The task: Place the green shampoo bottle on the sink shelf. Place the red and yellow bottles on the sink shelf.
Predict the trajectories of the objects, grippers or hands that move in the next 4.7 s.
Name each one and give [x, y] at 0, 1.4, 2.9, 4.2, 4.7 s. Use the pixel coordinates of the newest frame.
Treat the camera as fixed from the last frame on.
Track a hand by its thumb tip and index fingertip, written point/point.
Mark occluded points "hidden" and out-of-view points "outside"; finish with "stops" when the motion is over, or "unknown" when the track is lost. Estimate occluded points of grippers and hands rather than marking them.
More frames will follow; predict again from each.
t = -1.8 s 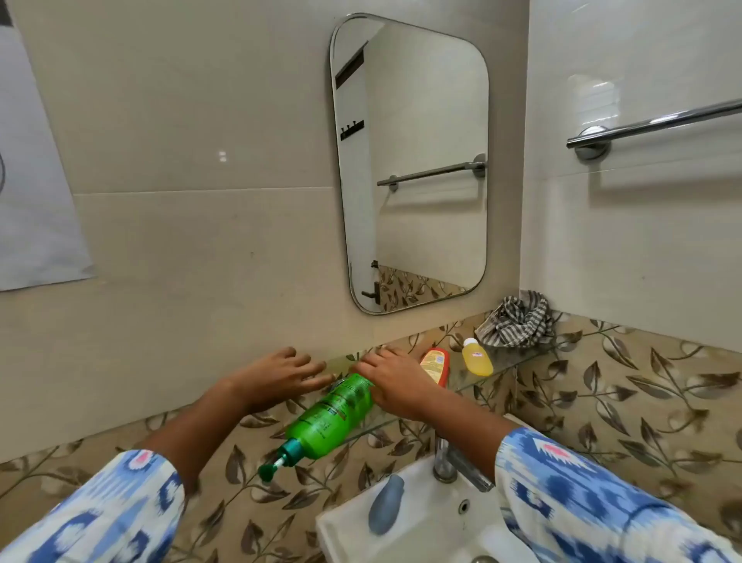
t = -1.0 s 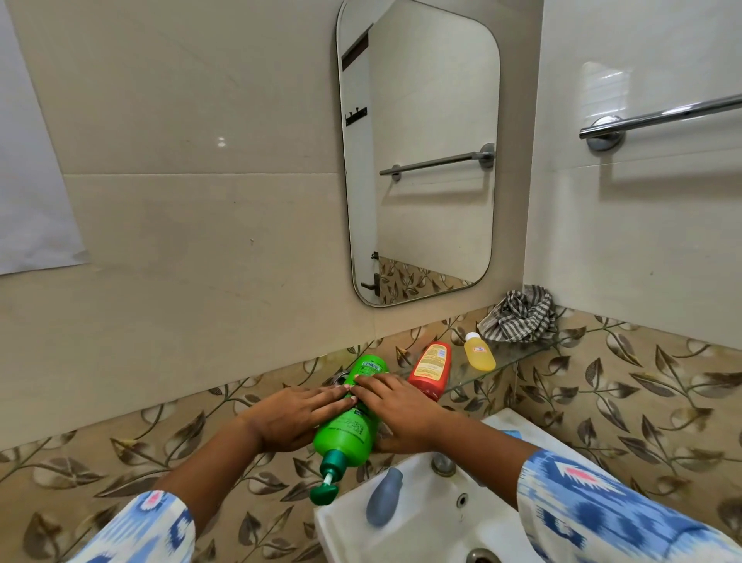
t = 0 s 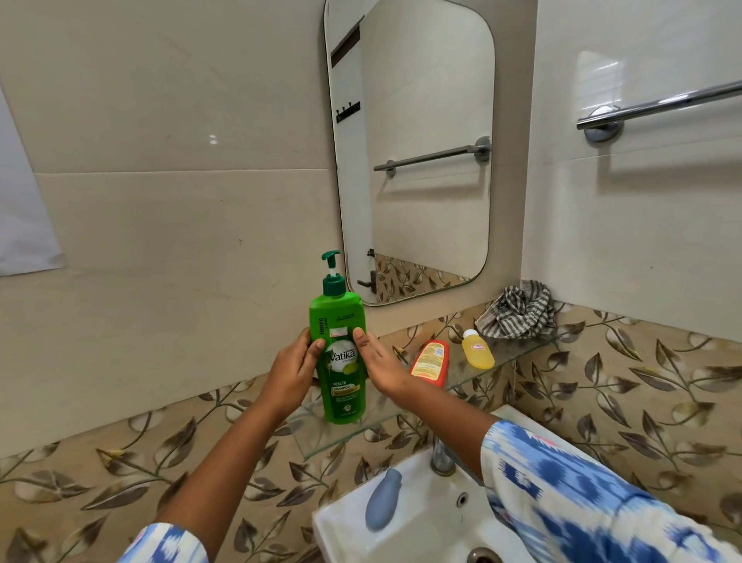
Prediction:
red bottle: [430, 364] [437, 354] [412, 335] stops
small yellow bottle: [478, 351] [478, 351] [473, 346] [467, 336] [468, 336]
left hand: [321, 340]/[330, 325] [433, 375]/[429, 350] [454, 403]/[463, 365] [462, 417]/[461, 372] [460, 417]/[459, 371]
right hand: [352, 330]/[342, 329] [433, 371]/[427, 341] [491, 382]/[462, 343] [475, 323]/[460, 304] [475, 343]/[472, 302]

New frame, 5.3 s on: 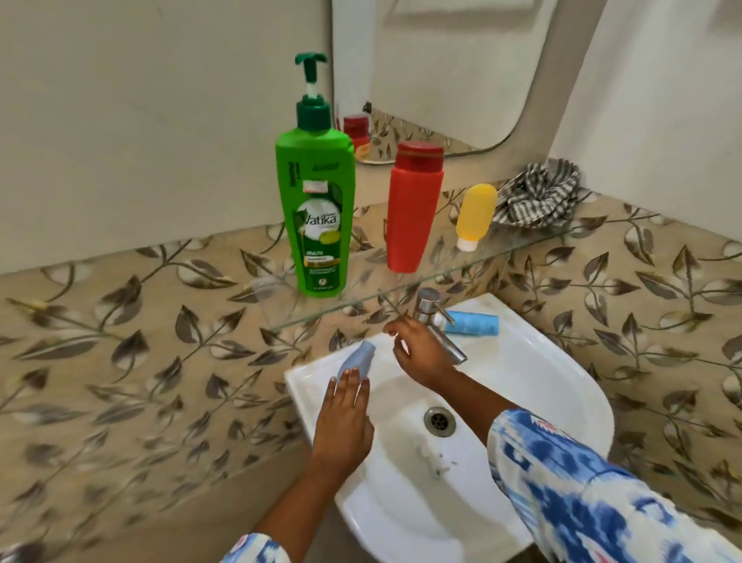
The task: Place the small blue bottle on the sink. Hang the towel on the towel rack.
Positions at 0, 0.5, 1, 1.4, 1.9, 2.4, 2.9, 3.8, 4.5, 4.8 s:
small grey-blue bottle: [357, 361] [348, 374] [359, 348] [360, 349] [360, 349] [360, 349] [360, 349] [360, 349] [360, 349] hidden
light blue pump bottle: [470, 324] [470, 324] [470, 324] [470, 324] [470, 324] [457, 316] [467, 296] [490, 279] stops
checkered towel: [539, 195] [539, 195] [539, 195] [539, 195] [539, 195] [539, 195] [539, 195] [539, 195] [546, 190] [610, 159]
left hand: [359, 440]/[362, 394] [344, 411]/[342, 377] [339, 422]/[335, 395] [356, 442]/[353, 414] [443, 393]/[442, 365] [476, 379]/[474, 350] [480, 357]/[477, 337] [494, 336]/[491, 317] [547, 303]/[549, 274] [610, 160]/[625, 86]
right hand: [403, 344]/[389, 331] [359, 364]/[350, 346] [355, 365]/[359, 340] [383, 381]/[384, 354] [484, 384]/[478, 372] [465, 325]/[461, 303] [462, 311]/[469, 291] [545, 268]/[551, 257] [564, 176]/[561, 180] [644, 132]/[629, 133]

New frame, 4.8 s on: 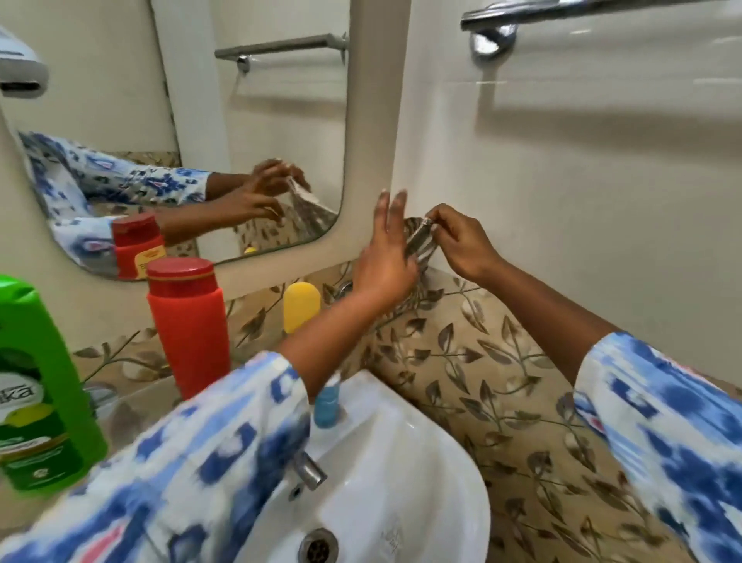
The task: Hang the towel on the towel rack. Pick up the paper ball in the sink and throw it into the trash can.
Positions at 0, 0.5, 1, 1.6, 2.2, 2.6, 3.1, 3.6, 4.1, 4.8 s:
checkered towel: [415, 250] [502, 334] [547, 306] [679, 99] [652, 150] [620, 137] [636, 131] [630, 127] [647, 110] [647, 110]
left hand: [410, 253]/[404, 187] [488, 141]/[509, 142] [495, 120]/[502, 141] outside outside outside outside outside [482, 173]/[465, 139] outside
right hand: [435, 225]/[425, 225] [544, 245]/[538, 241] [741, 175]/[700, 170] outside outside outside outside outside [615, 200]/[661, 120] [373, 528]/[365, 500]

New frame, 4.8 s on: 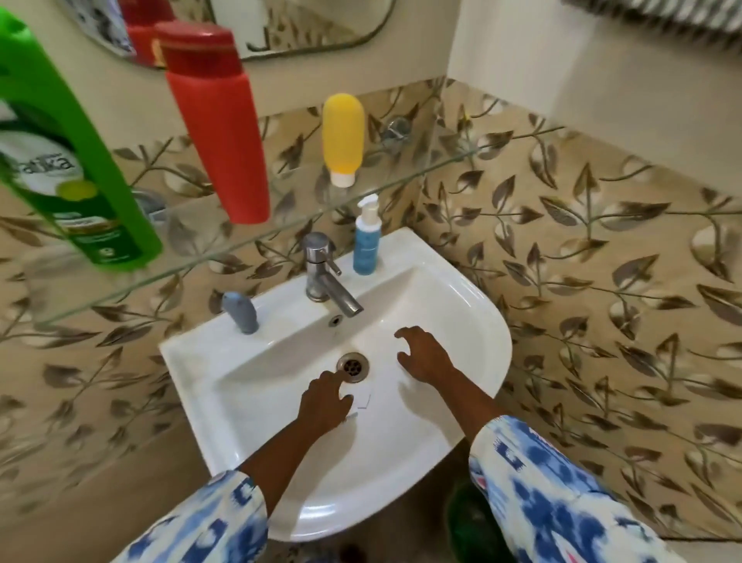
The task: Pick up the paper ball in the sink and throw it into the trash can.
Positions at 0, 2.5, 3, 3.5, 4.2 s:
crumpled white paper: [361, 402] [466, 422] [556, 518] [540, 542] [519, 542]
left hand: [348, 393]/[345, 372] [452, 385]/[473, 391] [549, 499]/[565, 500] [540, 522]/[550, 529] [510, 515]/[526, 526]
right hand: [401, 354]/[396, 334] [486, 406]/[487, 398] unknown

